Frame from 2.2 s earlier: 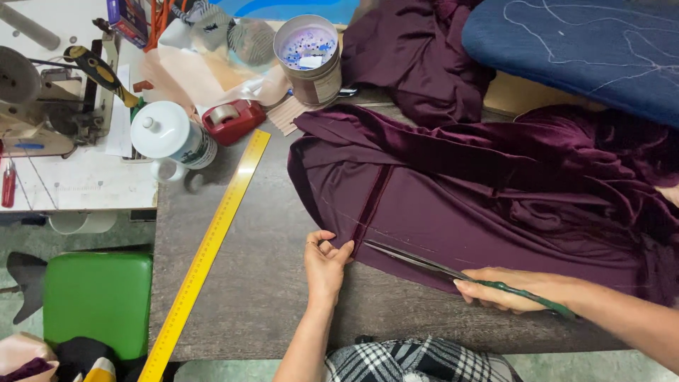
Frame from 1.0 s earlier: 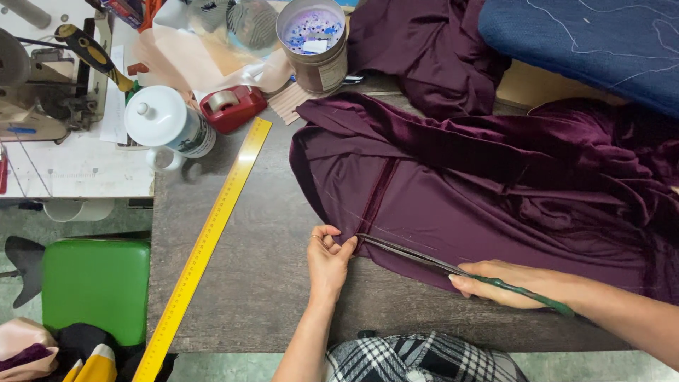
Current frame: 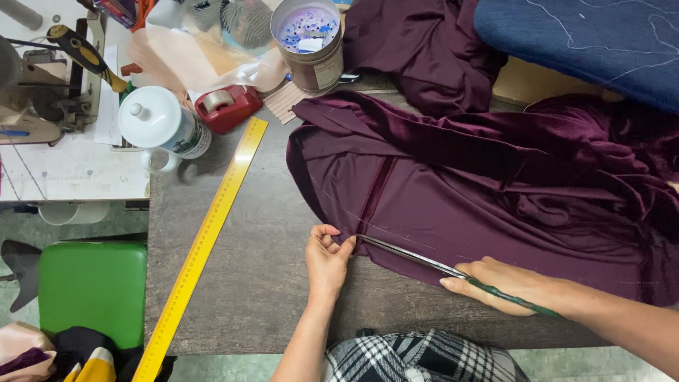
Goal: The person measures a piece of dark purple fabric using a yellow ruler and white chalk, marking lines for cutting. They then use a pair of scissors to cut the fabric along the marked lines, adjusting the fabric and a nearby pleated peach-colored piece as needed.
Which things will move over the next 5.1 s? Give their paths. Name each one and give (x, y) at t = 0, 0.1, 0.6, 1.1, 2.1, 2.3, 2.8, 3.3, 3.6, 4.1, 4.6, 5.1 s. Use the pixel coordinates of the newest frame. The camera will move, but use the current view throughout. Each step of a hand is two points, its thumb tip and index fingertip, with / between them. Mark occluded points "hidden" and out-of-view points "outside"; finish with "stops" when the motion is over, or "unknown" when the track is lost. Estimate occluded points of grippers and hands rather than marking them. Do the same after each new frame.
green-handled scissors: (454, 273) (454, 273) (455, 272) (437, 269) (426, 277) (424, 277) (421, 276) (419, 275) (419, 275) (411, 272) (390, 262) (374, 259)
dark purple velvet garment: (487, 196) (488, 196) (488, 196) (489, 196) (481, 196) (478, 197) (470, 194) stops
left hand: (352, 237)/(335, 235) (352, 237)/(335, 235) (344, 236)/(330, 234) (346, 238)/(331, 234) (283, 180)/(282, 175) (264, 194)/(267, 191) (296, 217)/(294, 200) (292, 219)/(292, 199) (292, 219)/(292, 199) (291, 219)/(291, 197) (291, 219)/(288, 196) (291, 220)/(278, 205)
right hand: (444, 282)/(477, 296) (444, 281)/(476, 297) (456, 285)/(453, 271) (429, 277)/(444, 287) (422, 288)/(427, 293) (421, 287)/(417, 283) (423, 288)/(415, 279) (415, 287)/(428, 295) (415, 283)/(431, 294) (406, 286)/(418, 270) (378, 268)/(398, 283) (362, 261)/(383, 271)

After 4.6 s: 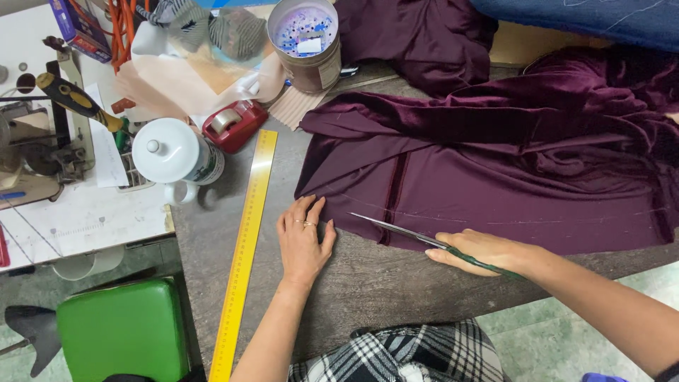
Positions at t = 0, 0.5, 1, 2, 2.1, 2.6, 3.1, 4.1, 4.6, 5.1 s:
green-handled scissors: (436, 243) (423, 243) (409, 244) (433, 224) (430, 212) (510, 214) (549, 208) (569, 187) (547, 188) (645, 218)
dark purple velvet garment: (495, 159) (495, 159) (495, 159) (505, 169) (503, 167) (544, 175) (546, 170) (557, 172) (558, 167) (528, 165)
left hand: (330, 223)/(323, 201) (329, 224)/(314, 212) (328, 223)/(313, 215) (335, 226)/(326, 210) (340, 229)/(335, 217) (428, 207)/(428, 204) (499, 128)/(502, 111) (380, 226)/(351, 219) (408, 166)/(394, 146) (582, 131)/(634, 80)
right hand: (428, 251)/(447, 261) (415, 248)/(431, 253) (399, 248)/(419, 262) (430, 246)/(441, 236) (428, 236)/(438, 225) (510, 240)/(521, 231) (534, 225)/(547, 227) (555, 207)/(560, 201) (537, 209)/(541, 198) (608, 227)/(619, 205)

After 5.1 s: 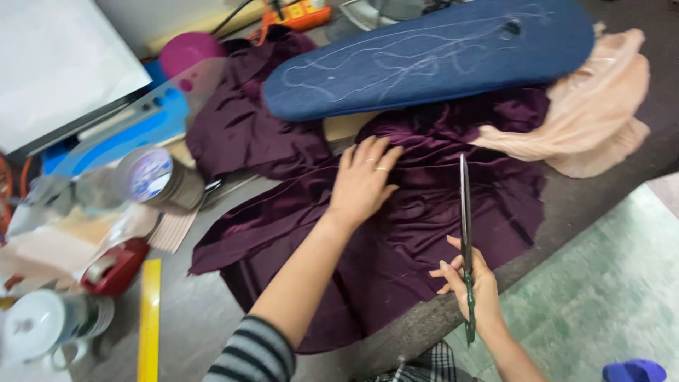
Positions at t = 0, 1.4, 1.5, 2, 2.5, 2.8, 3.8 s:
green-handled scissors: (467, 246) (495, 279) (495, 277) (480, 266) (443, 256) (448, 254) (472, 225)
dark purple velvet garment: (387, 218) (354, 258) (353, 263) (324, 277) (285, 281) (290, 276) (318, 256)
pleated peach fabric bow: (584, 111) (412, 207) (411, 211) (283, 200) (322, 216) stops
left hand: (393, 189)/(398, 146) (321, 153)/(334, 122) (311, 161)/(330, 128) (222, 162)/(211, 138) (160, 175)/(131, 160) (338, 121)/(335, 124) (320, 70)/(323, 63)
right hand: (442, 263)/(448, 239) (472, 298)/(478, 301) (472, 297)/(476, 293) (457, 282)/(453, 255) (427, 275)/(437, 279) (432, 273)/(441, 278) (457, 242)/(453, 224)

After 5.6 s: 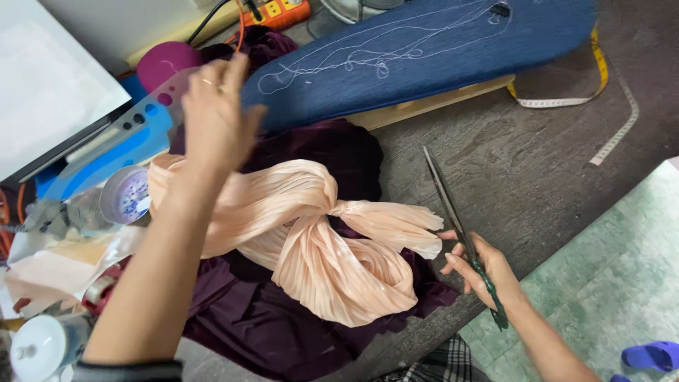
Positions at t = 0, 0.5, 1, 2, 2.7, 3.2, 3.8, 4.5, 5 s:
green-handled scissors: (463, 237) (441, 256) (514, 202) (322, 301) (414, 290) (403, 279) (384, 330) (394, 350) (367, 322)
dark purple velvet garment: (297, 276) (295, 294) (336, 278) (350, 264) (357, 278) (354, 284) (349, 273) (346, 293) (338, 304)
pleated peach fabric bow: (313, 231) (282, 215) (237, 197) (252, 199) (292, 221) (284, 212) (275, 222) stops
left hand: (266, 111)/(244, 60) (292, 231)/(295, 218) (220, 243)/(223, 222) (224, 326)/(215, 325) (237, 350)/(227, 343) (187, 315)/(182, 308) (248, 360)/(237, 333) outside/(205, 350) (203, 377)/(192, 356)
right hand: (448, 255)/(448, 259) (423, 275)/(429, 279) (483, 216)/(490, 213) (351, 289)/(343, 286) (442, 270)/(421, 270) (392, 282)/(388, 268) (407, 314)/(392, 315) (424, 333)/(397, 339) (389, 323)/(378, 321)

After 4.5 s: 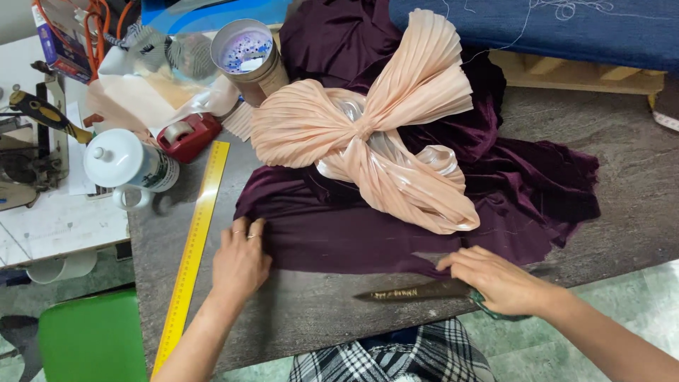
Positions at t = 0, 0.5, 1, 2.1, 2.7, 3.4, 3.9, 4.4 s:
green-handled scissors: (440, 291) (426, 256) (438, 287) (523, 272) (497, 279) (494, 280) (491, 279) (488, 279)
left hand: (263, 259)/(259, 222) (256, 242)/(252, 220) (216, 269)/(213, 260) (372, 316)/(374, 297) (380, 318)/(386, 303) (379, 318)/(388, 302) (381, 318)/(388, 303) (365, 318)/(367, 303)
right hand: (478, 286)/(450, 282) (448, 264)/(441, 257) (481, 290)/(440, 280) (528, 290)/(549, 283) (500, 297)/(518, 290) (498, 300)/(515, 289) (495, 299)/(509, 288) (490, 296)/(504, 293)

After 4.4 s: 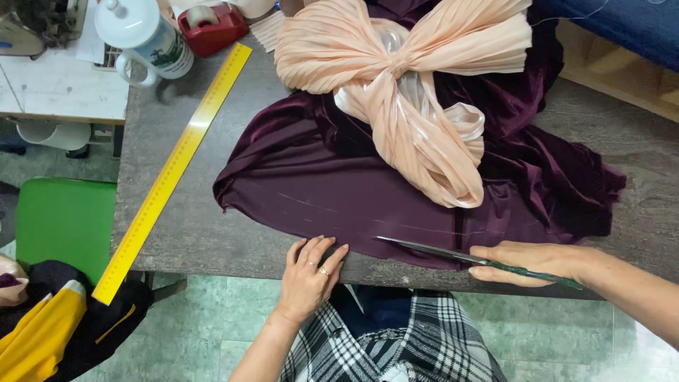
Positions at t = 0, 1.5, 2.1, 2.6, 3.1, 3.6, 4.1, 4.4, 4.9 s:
green-handled scissors: (475, 260) (441, 256) (440, 254) (418, 253) (419, 250) (388, 247) (389, 248) (371, 248) (357, 246)
left hand: (339, 261)/(346, 246) (337, 261)/(343, 247) (336, 263)/(343, 247) (328, 262)/(333, 246) (292, 251)/(295, 238) (290, 252)/(294, 239) stops
right hand: (472, 275)/(486, 278) (437, 271)/(457, 273) (435, 266)/(454, 269) (412, 263)/(430, 267) (412, 260)/(433, 265) (380, 257)/(402, 264) (383, 259)/(404, 264) (359, 257)/(384, 266) (345, 254)/(373, 264)

